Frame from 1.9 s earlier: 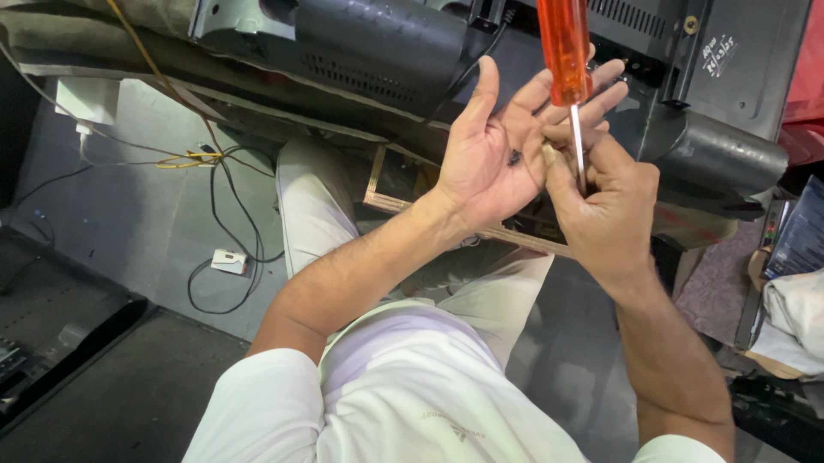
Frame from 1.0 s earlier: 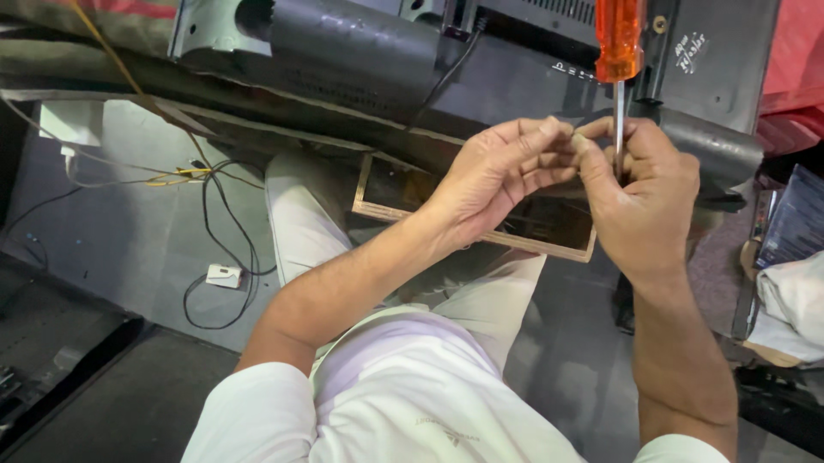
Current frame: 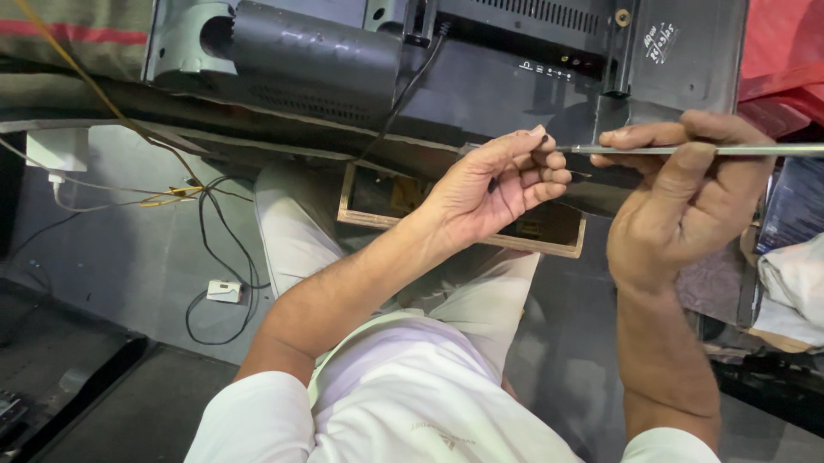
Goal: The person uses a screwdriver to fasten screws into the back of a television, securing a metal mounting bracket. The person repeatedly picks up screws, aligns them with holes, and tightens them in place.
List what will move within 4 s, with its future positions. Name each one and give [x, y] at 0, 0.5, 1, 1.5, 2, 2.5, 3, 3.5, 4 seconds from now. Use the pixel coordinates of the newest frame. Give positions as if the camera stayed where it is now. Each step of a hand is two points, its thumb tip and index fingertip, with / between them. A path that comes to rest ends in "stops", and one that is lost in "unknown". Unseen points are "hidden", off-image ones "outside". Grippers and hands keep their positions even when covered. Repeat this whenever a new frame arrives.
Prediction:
orange-handled screwdriver: [760, 150] [765, 151] [755, 159] [798, 131] outside outside outside outside outside
small black screw: [547, 141] [558, 139] [562, 139] [598, 124] outside outside outside outside outside
left hand: [531, 129]/[544, 145] [537, 131]/[544, 145] [539, 133]/[549, 143] [539, 121]/[569, 137] [544, 86]/[569, 118] [527, 29]/[553, 60] outside outside outside
right hand: [697, 146]/[688, 132] [677, 144]/[679, 131] [663, 141]/[671, 139] [720, 117]/[719, 119] outside outside outside outside outside

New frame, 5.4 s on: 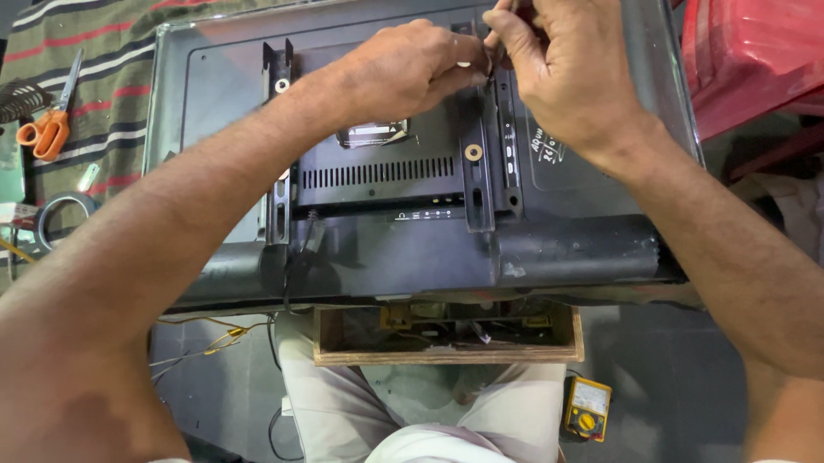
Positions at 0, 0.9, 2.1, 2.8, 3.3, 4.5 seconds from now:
left hand: [474, 82]/[473, 71] [491, 74]/[480, 68] [498, 79]/[477, 79] [503, 76]/[473, 79] [505, 78]/[484, 74] [499, 82]/[479, 78]
right hand: [493, 13]/[496, 29] [504, 1]/[497, 13] [491, 7]/[500, 10] outside/[502, 15] outside/[507, 18] [503, 0]/[494, 3]

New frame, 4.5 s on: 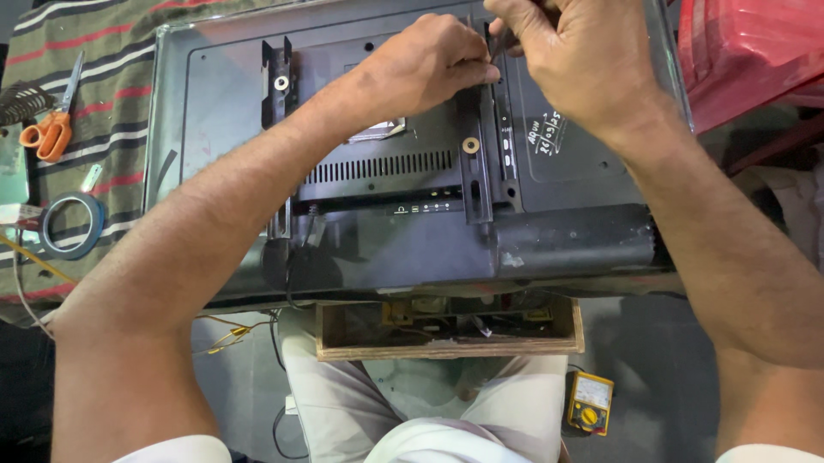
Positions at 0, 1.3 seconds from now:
right hand: outside [485, 12]/[494, 14]

